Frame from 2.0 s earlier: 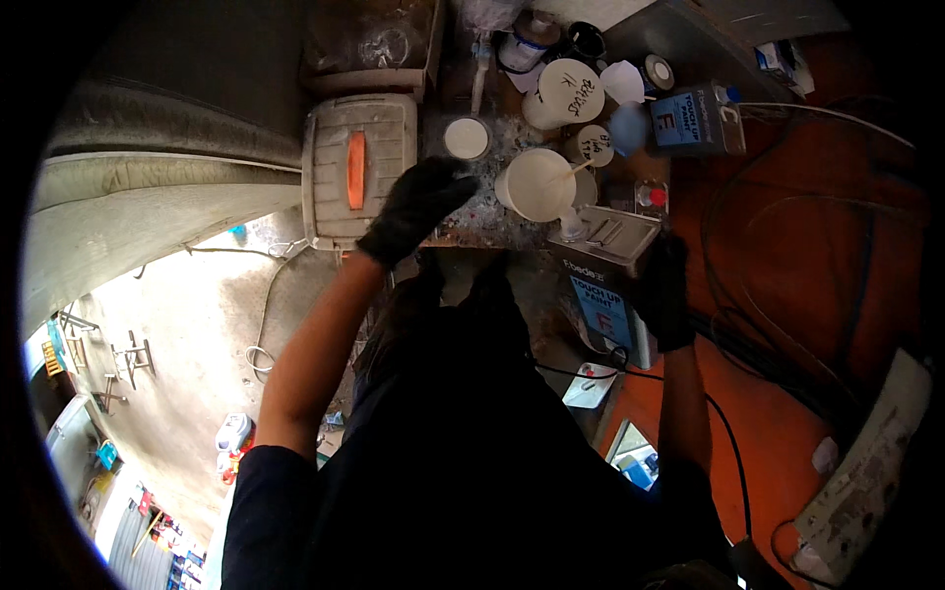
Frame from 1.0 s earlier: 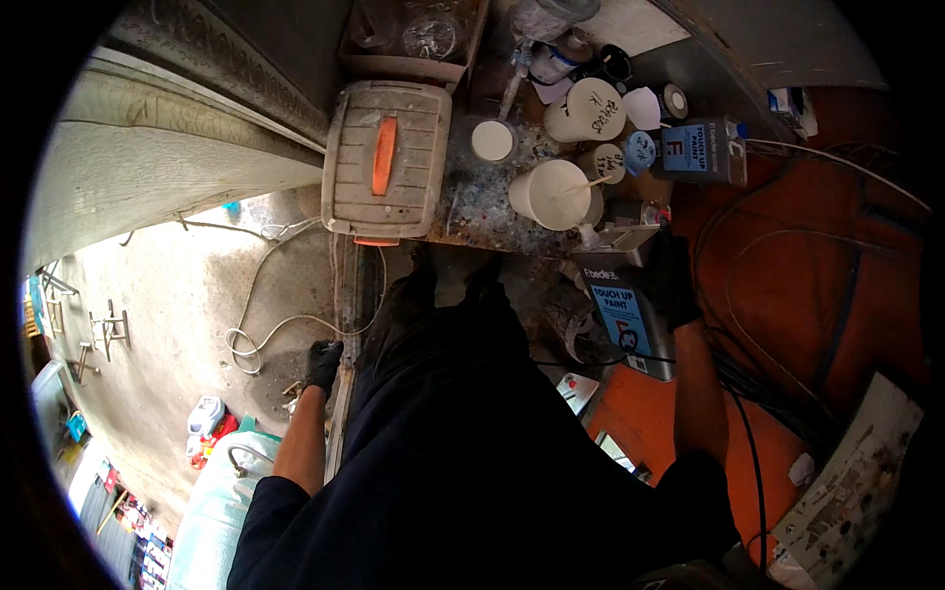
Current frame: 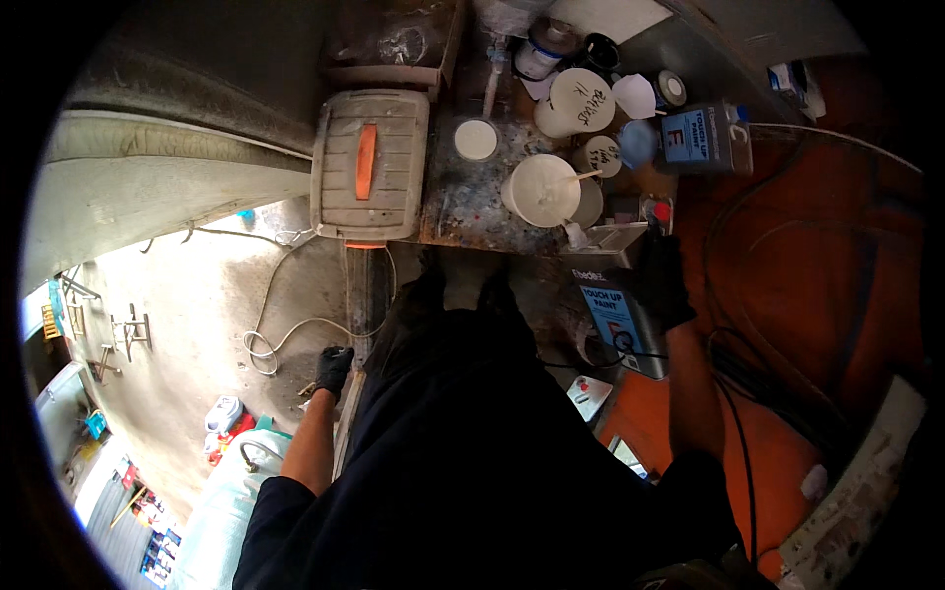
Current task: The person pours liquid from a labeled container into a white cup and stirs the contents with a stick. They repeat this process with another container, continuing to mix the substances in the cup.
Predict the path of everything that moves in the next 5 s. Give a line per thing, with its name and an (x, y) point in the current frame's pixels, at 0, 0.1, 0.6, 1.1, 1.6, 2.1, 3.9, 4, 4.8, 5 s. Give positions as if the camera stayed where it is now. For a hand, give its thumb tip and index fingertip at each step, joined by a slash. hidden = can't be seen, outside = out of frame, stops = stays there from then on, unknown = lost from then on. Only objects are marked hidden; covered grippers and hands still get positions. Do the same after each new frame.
metal can with blue label and open spout: (617, 295) (620, 293) (693, 303) (720, 235) (712, 225) stops
pale stirring stick: (582, 176) (582, 176) (582, 176) (582, 176) (582, 176) (572, 176) (564, 188) (558, 191) (551, 190) (556, 170)
left hand: (353, 350)/(350, 359) (356, 349)/(354, 359) (394, 330)/(382, 329) (425, 356)/(407, 348) (392, 319)/(370, 307) (402, 195)/(382, 172) (449, 456)/(454, 426) stops
right hand: (609, 273)/(652, 213) (615, 276)/(656, 216) (695, 309)/(733, 288) (716, 245)/(748, 244) (702, 238)/(733, 237) (587, 175)/(602, 161) (564, 192)/(568, 192) (565, 195)/(569, 195) (562, 195)/(565, 193) (566, 175)/(570, 175)

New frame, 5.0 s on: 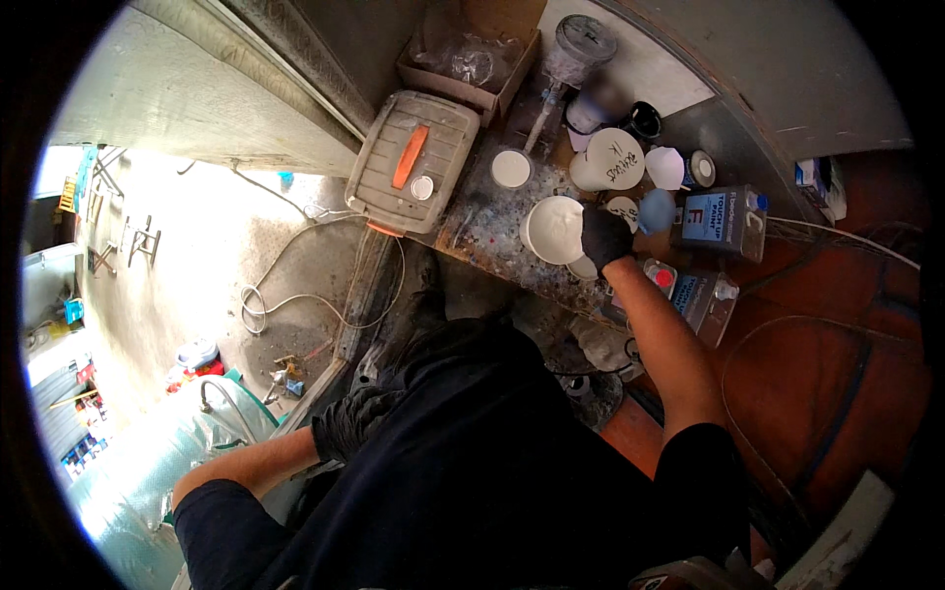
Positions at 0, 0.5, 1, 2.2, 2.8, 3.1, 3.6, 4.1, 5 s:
pale stirring stick: (576, 215) (564, 244) (568, 214) (575, 226) (564, 217) (570, 232) (560, 220) (555, 235) (573, 241)
right hand: (584, 222)/(588, 223) (572, 240)/(574, 239) (579, 222)/(579, 223) (581, 227)/(586, 227) (569, 228)/(572, 227) (578, 229)/(580, 227) (572, 227)/(575, 227) (570, 236)/(572, 232) (583, 234)/(586, 235)

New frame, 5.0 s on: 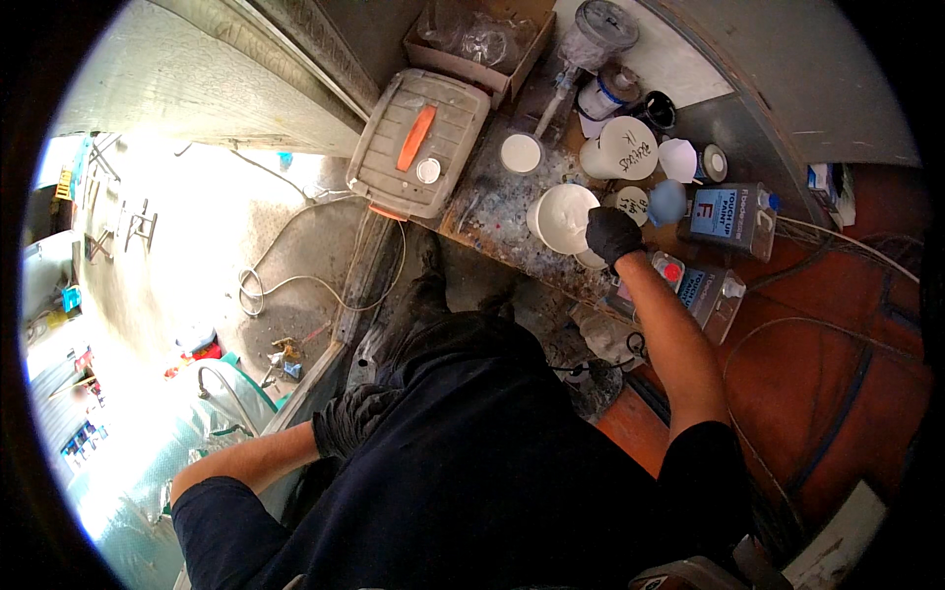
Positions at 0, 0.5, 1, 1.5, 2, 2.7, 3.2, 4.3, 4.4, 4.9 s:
pale stirring stick: (582, 230) (582, 208) (566, 213) (578, 227) (581, 209) (579, 214) (567, 208) (583, 204) (590, 222) (579, 234)

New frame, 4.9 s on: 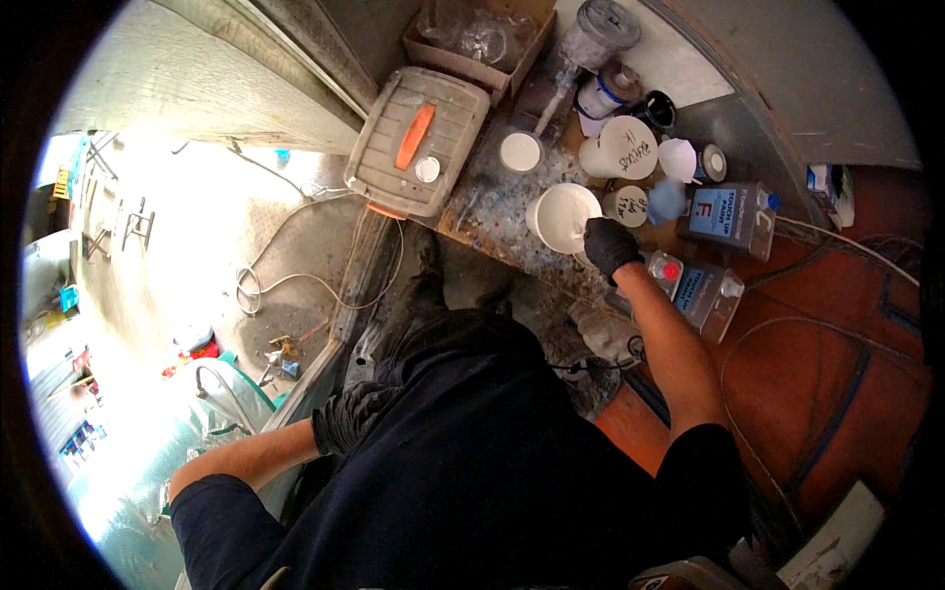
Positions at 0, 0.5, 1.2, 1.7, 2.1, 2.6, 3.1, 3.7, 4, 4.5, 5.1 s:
pale stirring stick: (579, 233) (568, 222) (586, 230) (568, 217) (570, 213) (587, 209) (587, 218) (582, 214) (579, 227) (585, 204) (577, 231)
right hand: (586, 231)/(594, 235) (580, 222)/(586, 224) (591, 226)/(595, 227) (582, 220)/(586, 221) (582, 218)/(584, 220) (598, 214)/(599, 214) (595, 224)/(596, 226) (594, 221)/(596, 222) (592, 226)/(594, 226) (598, 216)/(600, 216) (593, 228)/(594, 231)

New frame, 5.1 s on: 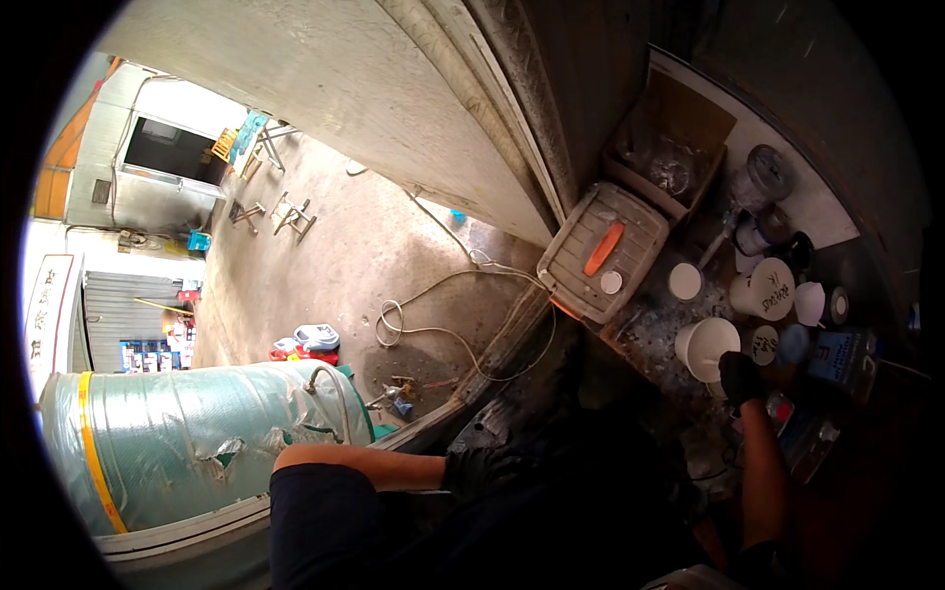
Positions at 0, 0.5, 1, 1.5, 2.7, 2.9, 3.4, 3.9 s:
pale stirring stick: (713, 361) (721, 338) (714, 360) (718, 334) (712, 361) (725, 342) (706, 363) (711, 337)
right hand: (727, 361)/(727, 363) (728, 350)/(729, 352) (721, 365)/(721, 364) (725, 341)/(727, 342) (720, 361)/(722, 363) (727, 350)/(730, 353) (712, 363)/(716, 364) (716, 342)/(718, 344)

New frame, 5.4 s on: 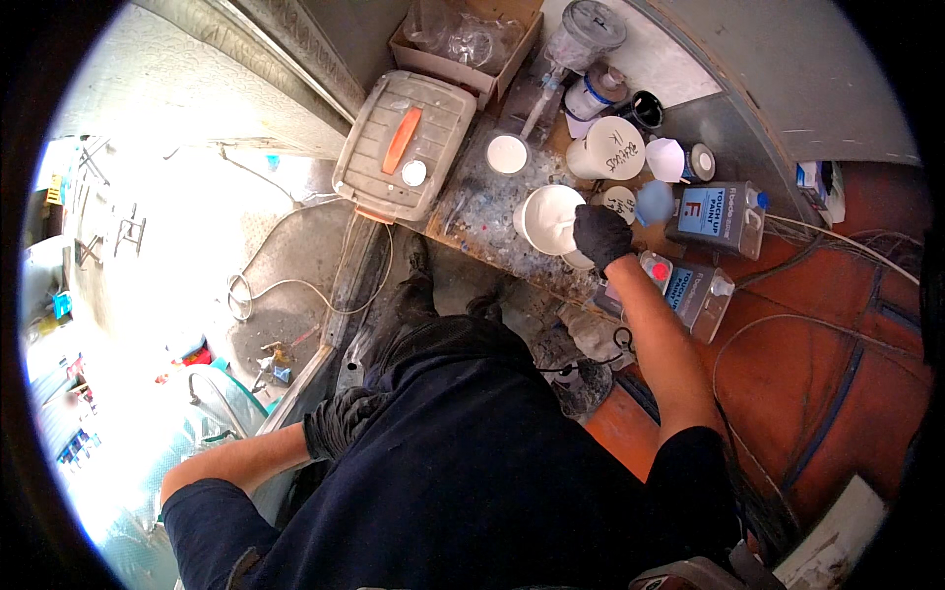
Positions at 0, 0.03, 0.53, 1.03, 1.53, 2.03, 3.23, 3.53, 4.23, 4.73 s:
pale stirring stick: (569, 223) (569, 218) (560, 205) (569, 220) (555, 229) (564, 200) (562, 219) (567, 218) stops

